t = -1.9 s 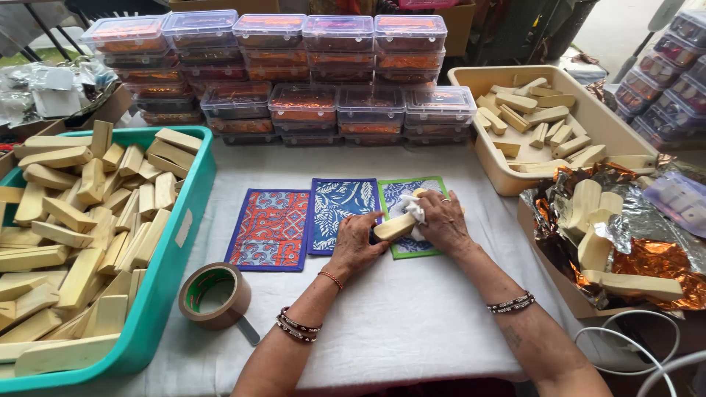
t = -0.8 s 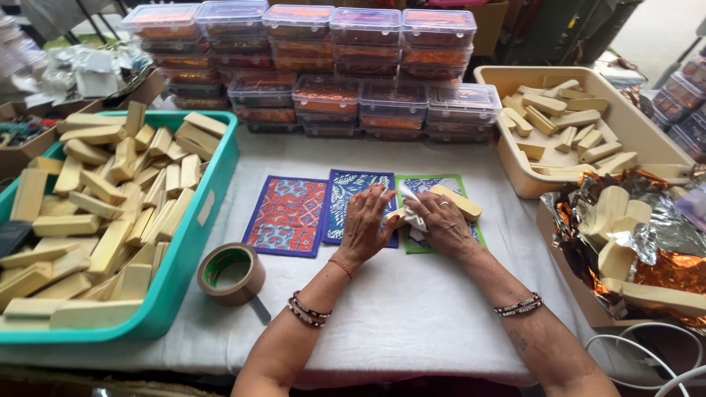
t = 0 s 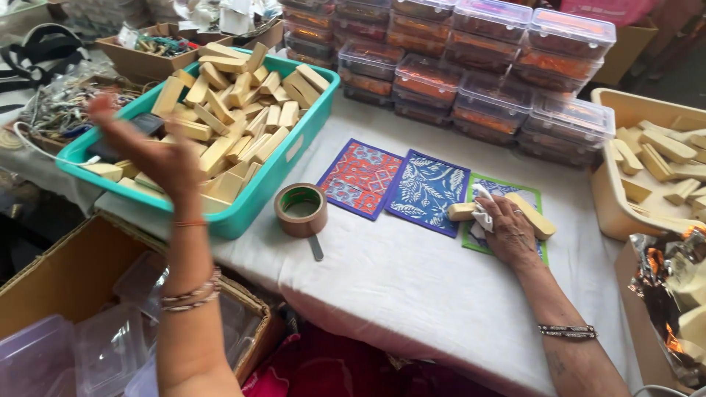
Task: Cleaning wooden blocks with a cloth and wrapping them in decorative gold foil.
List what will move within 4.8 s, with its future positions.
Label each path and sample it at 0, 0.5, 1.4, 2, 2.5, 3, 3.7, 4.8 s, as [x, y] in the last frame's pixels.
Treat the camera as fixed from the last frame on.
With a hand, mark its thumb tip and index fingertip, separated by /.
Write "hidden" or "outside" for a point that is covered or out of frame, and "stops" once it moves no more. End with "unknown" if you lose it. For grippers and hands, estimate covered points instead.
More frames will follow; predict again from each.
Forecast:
teal tray of wooden blocks: [210, 135] [210, 135] [209, 133] [218, 120] [218, 126] [262, 114] stops
left hand: [170, 115]/[102, 110] [127, 211]/[91, 199] [130, 180]/[109, 166] [149, 164]/[127, 149] [163, 196]/[140, 187] [114, 203]/[74, 215] [532, 191]/[538, 140] unknown

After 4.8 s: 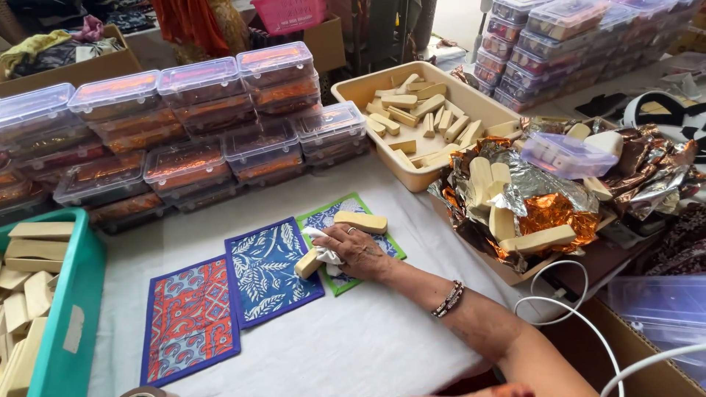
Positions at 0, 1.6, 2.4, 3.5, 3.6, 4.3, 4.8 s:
white cloth: [324, 251] [321, 251] [322, 254] [317, 264] [322, 252] [313, 268] [312, 269]
right hand: [334, 262]/[315, 242] [328, 262]/[312, 240] [317, 259]/[306, 233] [321, 276]/[307, 249] [327, 266]/[313, 241] [316, 279]/[301, 250] [313, 282]/[296, 250]

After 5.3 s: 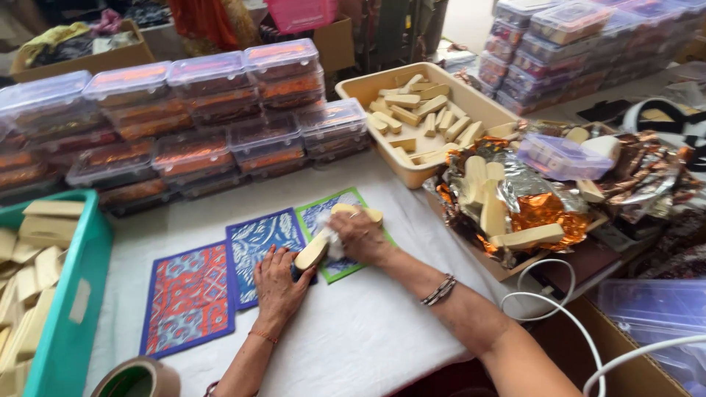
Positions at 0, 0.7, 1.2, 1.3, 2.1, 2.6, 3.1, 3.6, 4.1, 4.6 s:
white cloth: [332, 234] [330, 254] [317, 259] [323, 250] [329, 251] [337, 234] [331, 243] [321, 259] [364, 198] [382, 210]
pale wooden block: [312, 250] [315, 258] [307, 269] [310, 264] [313, 255] [314, 255] [322, 264] [327, 259] [332, 254] [324, 248]
pale wooden block: [360, 213] [296, 237] [297, 237] [295, 237] [294, 242] [301, 243] [310, 251] [313, 248] [315, 245] [306, 246]
left hand: [313, 271]/[297, 255] [316, 268]/[297, 246] [317, 276]/[304, 257] [319, 275]/[305, 260] [304, 261]/[297, 260] [315, 270]/[303, 256] [324, 279]/[314, 260] [324, 277]/[315, 258] [323, 276]/[311, 258] [305, 267]/[296, 248]
right hand: [339, 239]/[326, 221] [335, 265]/[319, 241] [316, 272]/[307, 243] [323, 260]/[320, 243] [329, 257]/[317, 234] [334, 238]/[329, 215] [328, 246]/[324, 234] [319, 265]/[309, 244] [356, 215]/[357, 193] [331, 254]/[327, 235]

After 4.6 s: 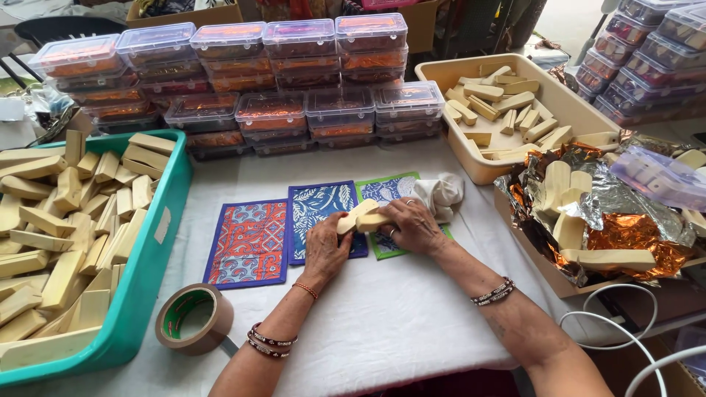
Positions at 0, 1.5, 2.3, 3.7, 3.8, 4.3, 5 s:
pale wooden block: [374, 222] [372, 212] [386, 216] [364, 227] [361, 231] [359, 239] [384, 246]
left hand: [352, 236]/[347, 217] [370, 238]/[351, 205] [363, 242]/[357, 211] [359, 239]/[356, 209] [358, 240]/[357, 212] [364, 240]/[351, 209] [361, 233]/[356, 212]
right hand: [379, 229]/[379, 210] [374, 217]/[376, 190] [379, 235]/[371, 197] [379, 234]/[368, 207] [380, 234]/[368, 210] [376, 237]/[367, 211] [377, 226]/[373, 205]

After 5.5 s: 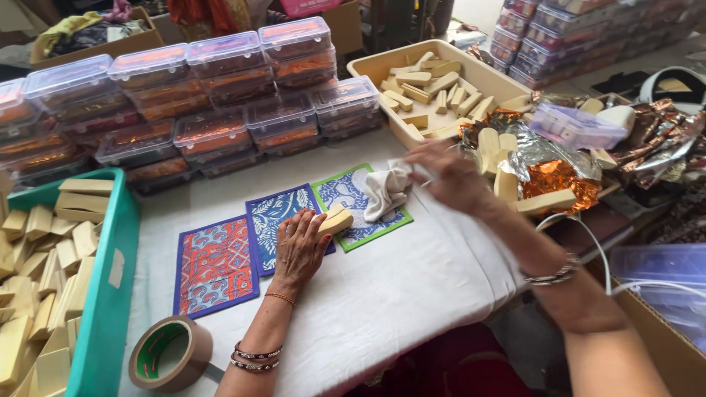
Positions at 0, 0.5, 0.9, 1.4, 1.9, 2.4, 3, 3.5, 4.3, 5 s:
pale wooden block: [336, 223] [333, 227] [330, 230] [299, 239] [299, 239] [299, 239] [299, 239] [299, 239] [330, 217] [302, 211]
pale wooden block: [331, 214] [331, 216] [330, 218] [327, 217] [324, 217] [324, 217] [324, 217] [324, 217] [337, 208] [320, 201]
gold and silver foil sheet: [554, 180] [538, 179] [489, 119] [330, 209] [304, 196] [342, 214] [322, 207] [288, 200] [302, 206] [331, 228]
left hand: [330, 235]/[323, 215] [331, 236]/[323, 217] [331, 235]/[323, 216] [324, 231]/[291, 204] [286, 225]/[284, 210] [303, 234]/[318, 222] [306, 225]/[294, 209] [266, 222]/[253, 212] [310, 237]/[309, 218] [357, 266]/[349, 238]
right hand: [409, 179]/[409, 161] [535, 174]/[539, 161] [511, 110]/[509, 113] [359, 183]/[350, 173] [367, 182]/[360, 179] [351, 205]/[349, 188] [358, 194]/[355, 188] [363, 190]/[362, 182] [346, 226]/[346, 203] [343, 216]/[347, 194]

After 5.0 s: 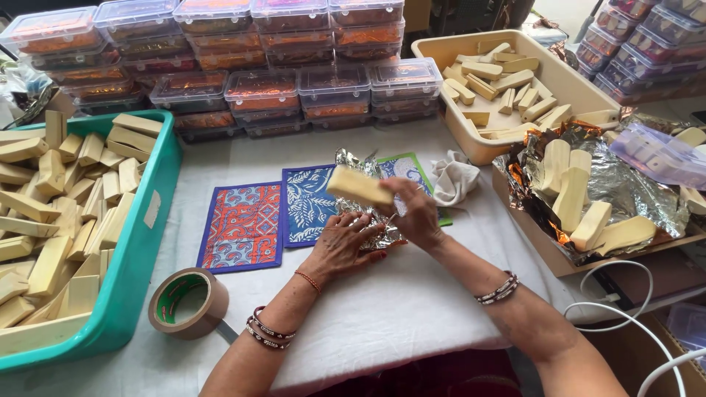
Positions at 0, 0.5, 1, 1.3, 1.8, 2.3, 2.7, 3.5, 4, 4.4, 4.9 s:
pale wooden block: [360, 192] [402, 174] [376, 194] [400, 184] [411, 185] [409, 189] [405, 190] [411, 190] [414, 189] [415, 181] [387, 220]
pale wooden block: [363, 181] [409, 166] [378, 184] [398, 174] [400, 173] [400, 174] [398, 174] [399, 173] [401, 172] [395, 162] [368, 205]
gold and silver foil sheet: [364, 210] [374, 205] [369, 207] [362, 203] [358, 196] [350, 205] [350, 205] [343, 200] [350, 198] [360, 189] [382, 187]
left hand: [384, 253]/[381, 223] [371, 234]/[372, 216] [374, 241]/[342, 202] [333, 217]/[318, 196] [398, 218]/[389, 190] [309, 240]/[299, 217] [316, 228]/[301, 224] [308, 221]/[299, 214] [359, 232]/[354, 206] [383, 207]/[361, 185] [356, 217]/[348, 197]
right hand: [380, 200]/[389, 178] [410, 188]/[424, 172] [385, 203]/[395, 183] [401, 196]/[411, 178] [401, 195]/[411, 177] [400, 197]/[410, 177] [401, 196]/[410, 176] [401, 195]/[411, 176] [401, 194]/[411, 175] [397, 187]/[408, 168] [382, 226]/[378, 202]

